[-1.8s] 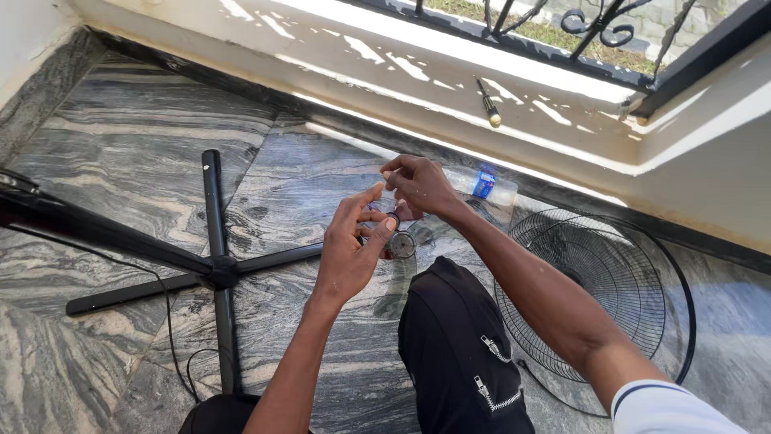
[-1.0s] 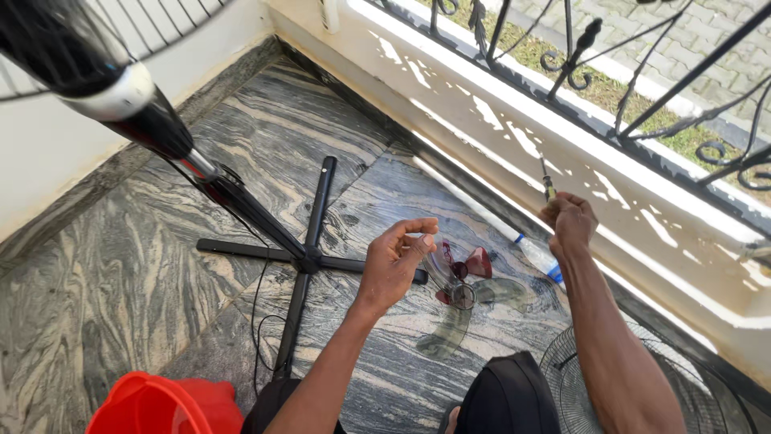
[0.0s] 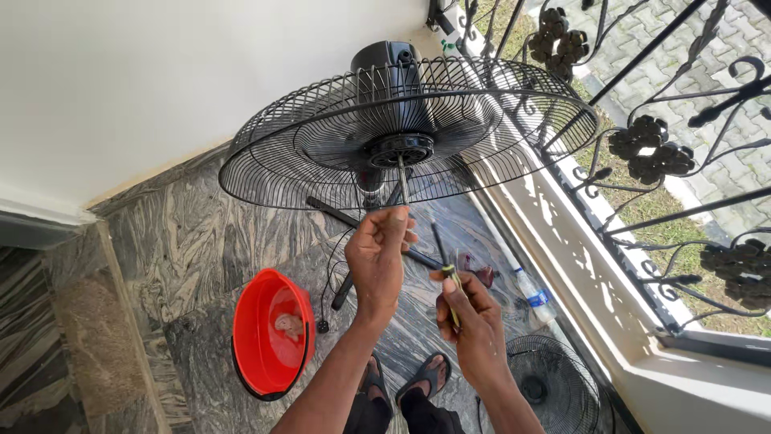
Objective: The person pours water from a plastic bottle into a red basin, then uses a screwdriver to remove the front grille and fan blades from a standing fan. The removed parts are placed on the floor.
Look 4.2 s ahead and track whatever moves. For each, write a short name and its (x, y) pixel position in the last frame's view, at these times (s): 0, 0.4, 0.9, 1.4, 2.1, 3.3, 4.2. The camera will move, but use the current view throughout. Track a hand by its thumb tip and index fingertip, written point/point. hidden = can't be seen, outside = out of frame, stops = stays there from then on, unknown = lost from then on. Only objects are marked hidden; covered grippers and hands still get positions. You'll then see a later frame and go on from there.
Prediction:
black and yellow screwdriver: (449, 272) (400, 277) (391, 297) (402, 283) (397, 288) (405, 264) (395, 262)
left hand: (400, 212)/(406, 211) (382, 185)/(390, 182) (395, 197)/(385, 176) (401, 195)/(391, 172) (401, 194)/(395, 174) (399, 194)/(395, 177) (413, 210)/(414, 209)
right hand: (451, 278)/(437, 273) (419, 242)/(410, 234) (408, 236)/(401, 235) (412, 223)/(407, 223) (422, 223)/(418, 204) (435, 217)/(438, 204) (425, 216)/(435, 212)

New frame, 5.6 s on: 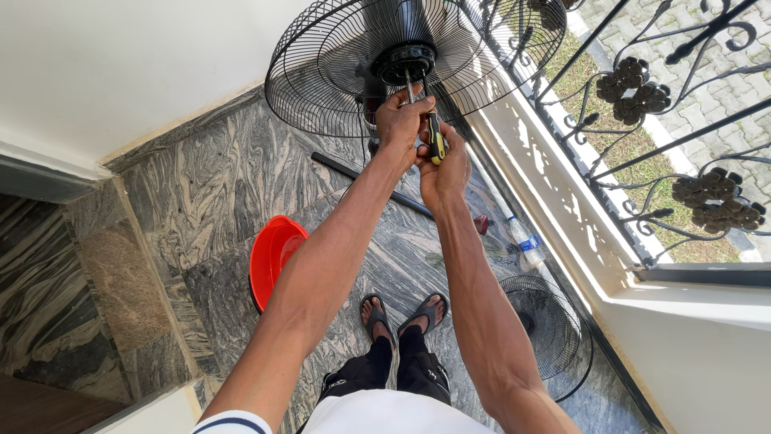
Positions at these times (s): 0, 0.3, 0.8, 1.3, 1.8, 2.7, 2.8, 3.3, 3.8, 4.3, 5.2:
black and yellow screwdriver: (432, 123) (433, 124) (431, 124) (431, 126) (431, 123) (428, 127) (432, 127) (429, 130) (428, 132) (404, 146) (404, 129)
left hand: (430, 101)/(421, 93) (432, 101)/(424, 94) (424, 98)/(410, 84) (426, 95)/(417, 84) (427, 93)/(419, 87) (427, 89)/(418, 86) (426, 89)/(417, 84) (421, 90)/(415, 85) (423, 90)/(413, 87) (378, 100)/(385, 97) (397, 88)/(397, 89)
right hand: (444, 132)/(436, 127) (438, 134)/(440, 129) (440, 131)/(439, 126) (439, 132)/(438, 120) (432, 130)/(436, 121) (438, 134)/(435, 120) (442, 136)/(435, 122) (435, 140)/(432, 124) (425, 144)/(432, 128) (413, 158)/(409, 148) (420, 136)/(401, 137)

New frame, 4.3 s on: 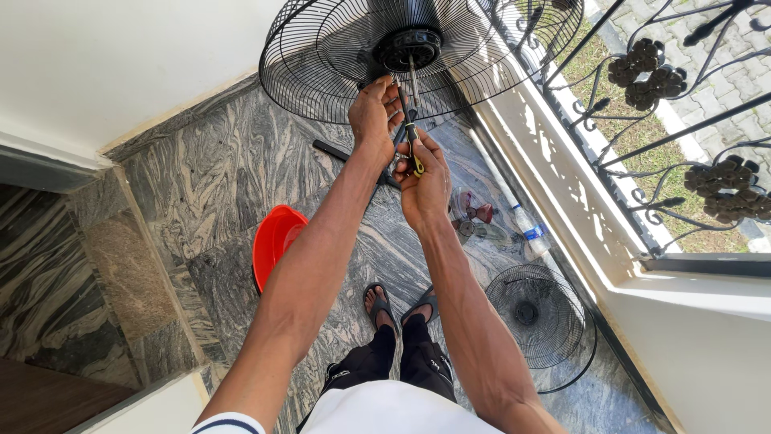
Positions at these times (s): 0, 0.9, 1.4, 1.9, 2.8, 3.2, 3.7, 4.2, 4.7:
black and yellow screwdriver: (410, 130) (409, 112) (407, 114) (409, 113) (415, 110) (414, 110) (409, 110) stops
left hand: (382, 81)/(390, 77) (402, 69)/(402, 69) (401, 68)/(401, 67) (404, 71)/(405, 73) (407, 77)/(387, 67) (410, 80)/(399, 77) (409, 79)/(404, 78) stops
right hand: (419, 142)/(414, 132) (426, 120)/(406, 120) (424, 120)/(405, 116) (424, 117)/(410, 115) (415, 119)/(426, 105) (411, 116)/(418, 113) (413, 124)/(417, 115) (418, 126)/(412, 125) (411, 127)/(411, 123)

